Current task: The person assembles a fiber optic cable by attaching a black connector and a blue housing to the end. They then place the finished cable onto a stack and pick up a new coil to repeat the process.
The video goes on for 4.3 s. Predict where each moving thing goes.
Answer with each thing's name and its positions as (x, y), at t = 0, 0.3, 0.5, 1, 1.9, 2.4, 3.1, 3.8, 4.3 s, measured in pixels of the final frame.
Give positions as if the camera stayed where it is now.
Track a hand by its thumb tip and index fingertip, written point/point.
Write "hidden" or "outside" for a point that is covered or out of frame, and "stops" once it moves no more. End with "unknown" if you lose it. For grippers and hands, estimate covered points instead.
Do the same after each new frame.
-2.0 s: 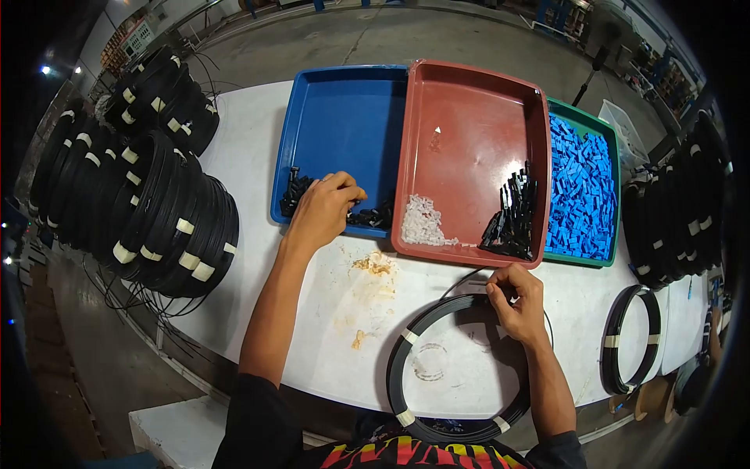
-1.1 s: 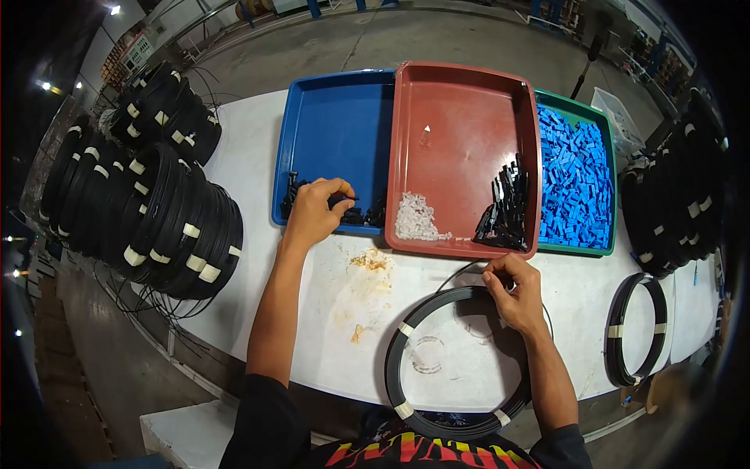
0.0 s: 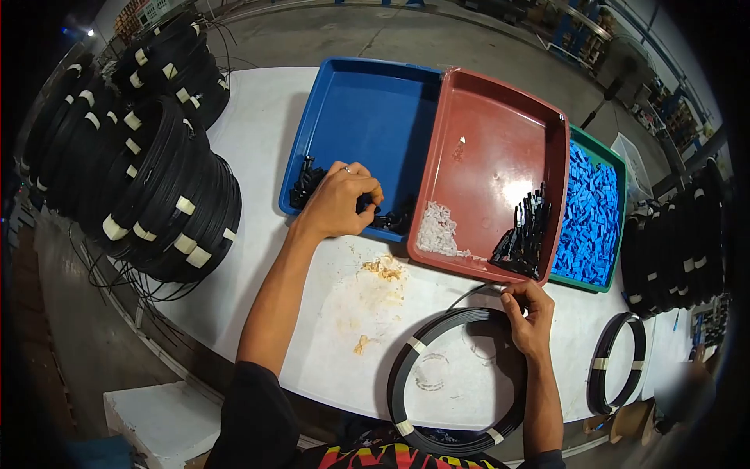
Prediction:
coiled black fiber optic cable: (461, 380) (457, 379) (459, 379) (470, 387) (479, 391) (478, 391) (482, 392) stops
small black connector boot: hidden hidden hidden (463, 248) (504, 310) (504, 312) (513, 318) hidden hidden
left hand: (371, 208)/(375, 204) (377, 212)/(382, 203) (379, 203)/(385, 198) (468, 254)/(460, 243) (498, 315)/(504, 304) (497, 315)/(503, 308) (500, 318)/(500, 315) (498, 324)/(500, 325) (495, 300)/(496, 294)
right hand: (504, 295)/(507, 299) (502, 294)/(504, 297) (503, 295)/(505, 297) (532, 297)/(535, 295) (529, 317)/(530, 318) (524, 323)/(526, 323) (519, 322)/(526, 319) (513, 334)/(516, 321) (513, 330)/(518, 326)

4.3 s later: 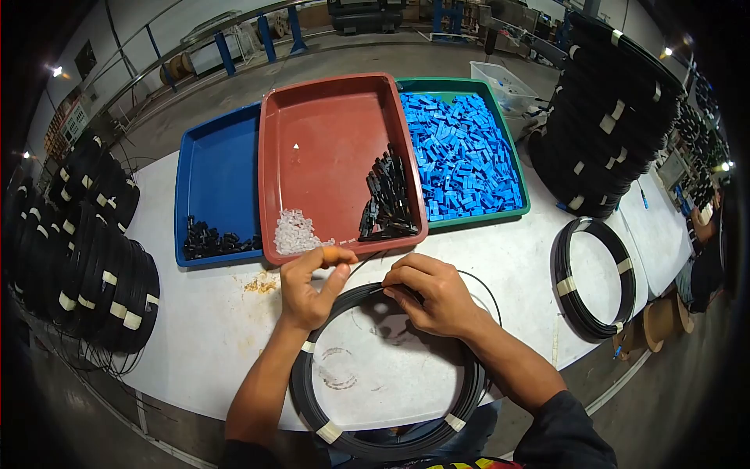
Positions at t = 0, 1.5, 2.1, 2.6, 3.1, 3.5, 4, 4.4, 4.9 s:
coiled black fiber optic cable: (388, 372) (387, 374) (385, 373) (383, 372) (384, 372) (388, 361) (384, 343) (388, 362) (383, 373)
long black connector body: hidden (346, 232) (350, 244) (372, 267) (345, 245) (369, 173) hidden hidden hidden
long black connector body: hidden hidden hidden hidden hidden hidden (385, 160) (358, 163) (374, 267)
left hand: (344, 266)/(348, 262) (338, 242)/(334, 208) (354, 252)/(345, 238) (371, 275)/(375, 260) (346, 253)/(346, 240) (360, 178)/(367, 164) (374, 160)/(386, 152) (358, 173)/(370, 150) (346, 258)/(374, 239)
right hand: (392, 292)/(390, 285) (392, 288)/(391, 281) (393, 288)/(392, 281) (395, 287)/(391, 278) (396, 284)/(393, 275) (395, 286)/(395, 274) (396, 283)/(395, 272) (399, 279)/(398, 272) (393, 298)/(390, 290)

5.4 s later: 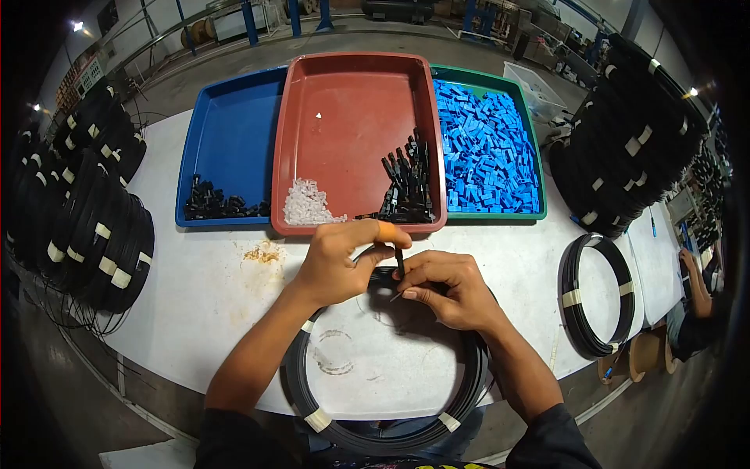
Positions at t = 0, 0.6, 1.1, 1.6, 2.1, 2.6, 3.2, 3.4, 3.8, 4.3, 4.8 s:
long black connector body: (398, 260) (401, 232) (399, 243) (403, 251) (407, 264) (411, 266) (411, 266) (413, 269) (413, 270) (415, 273) (426, 261)
left hand: (381, 250)/(403, 241) (405, 240)/(397, 218) (400, 246)/(395, 225) (401, 250)/(394, 225) (404, 263)/(400, 247) (408, 277)/(407, 256) (408, 276)/(412, 255) (409, 275)/(410, 260) (407, 281)/(408, 267) (406, 287)/(404, 276) (404, 273)/(399, 260)
right hand: (405, 293)/(404, 287) (410, 277)/(411, 266) (430, 255)/(426, 248) (431, 260)/(427, 251) (422, 266)/(431, 260) (418, 273)/(428, 268) (422, 272)/(427, 268) (424, 274)/(428, 270) (422, 277)/(427, 275) (416, 282)/(420, 281) (433, 269)/(437, 256)

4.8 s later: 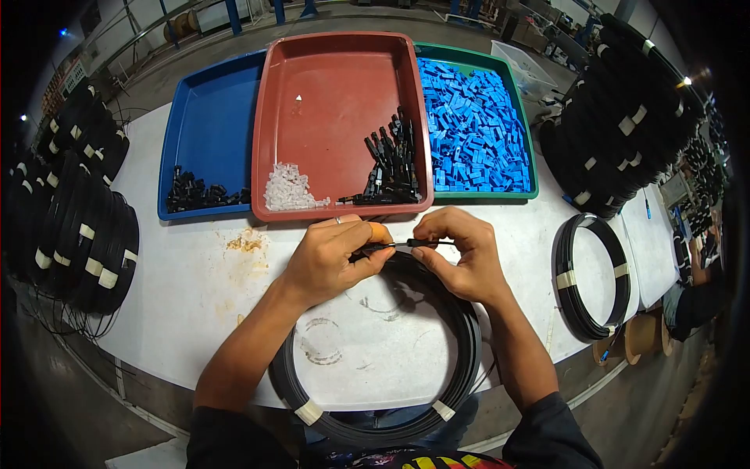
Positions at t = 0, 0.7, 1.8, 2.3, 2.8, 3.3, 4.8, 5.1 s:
long black connector body: (412, 243) (399, 246) (405, 250) (406, 251) (406, 252) (406, 252) (389, 245) (389, 244)
left hand: (390, 256)/(384, 242) (383, 255)/(386, 241) (386, 261)/(387, 257) (387, 260)/(388, 260) (390, 259)/(387, 262) (387, 257)/(388, 259) (383, 249)/(384, 206) (381, 250)/(383, 203)
right hand: (420, 251)/(423, 237) (415, 250)/(411, 239) (408, 255)/(410, 241) (408, 261)/(412, 246) (408, 262)/(411, 248) (408, 257)/(414, 243) (428, 251)/(402, 239) (424, 254)/(400, 236)

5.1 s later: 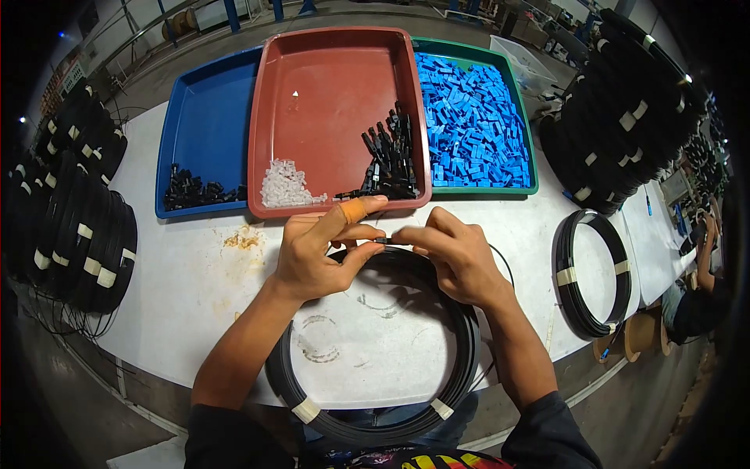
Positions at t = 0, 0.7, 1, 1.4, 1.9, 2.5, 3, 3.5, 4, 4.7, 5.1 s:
long black connector body: (386, 240) (400, 248) (397, 242) (397, 245) (386, 249) (395, 245) (389, 245) (386, 248) (387, 252) (387, 259) (386, 265)
small translucent white clip: hidden hidden hidden hidden (280, 164) (321, 203) (368, 246) (372, 251) (380, 252) (382, 261) hidden
left hand: (378, 246)/(379, 199) (375, 245)/(377, 209) (275, 179)/(290, 169) (286, 180)/(290, 170) (280, 163)/(282, 159) (373, 231)/(354, 230) (360, 231)/(349, 220) (367, 243)/(355, 228) (373, 252)/(360, 235) (378, 274)/(371, 248) (376, 283)/(382, 253)
right hand: (422, 250)/(397, 232) (408, 254)/(401, 242) (405, 247)/(411, 235) (402, 252)/(407, 238) (401, 252)/(405, 239) (401, 253)/(408, 239) (400, 253)/(405, 240) (399, 257)/(404, 244) (400, 259)/(402, 246) stops

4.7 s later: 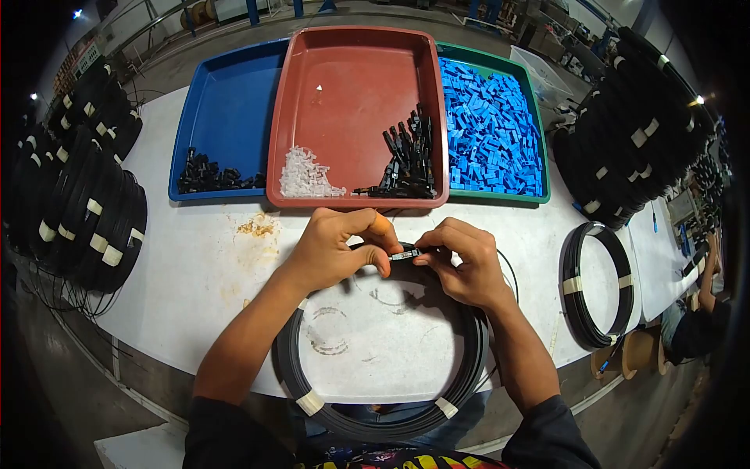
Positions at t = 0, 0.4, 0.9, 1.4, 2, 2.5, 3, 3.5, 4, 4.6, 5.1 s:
coiled black fiber optic cable: (381, 347) (383, 347) (383, 347) (385, 347) (385, 348) (388, 346) (398, 344) (424, 317) (431, 302) (410, 329) (386, 344)
blue connector housing: hidden hidden hidden hidden hidden hidden hidden hidden hidden (493, 121) (363, 222)
left hand: (395, 269)/(390, 243) (391, 278)/(400, 248) (394, 281)/(403, 253) (395, 280)/(406, 251) (395, 283)/(408, 251) (398, 274)/(402, 234) (404, 278)/(398, 224) (462, 177)/(472, 161) (494, 144)/(498, 136) (497, 129)/(495, 120) (370, 231)/(375, 208)

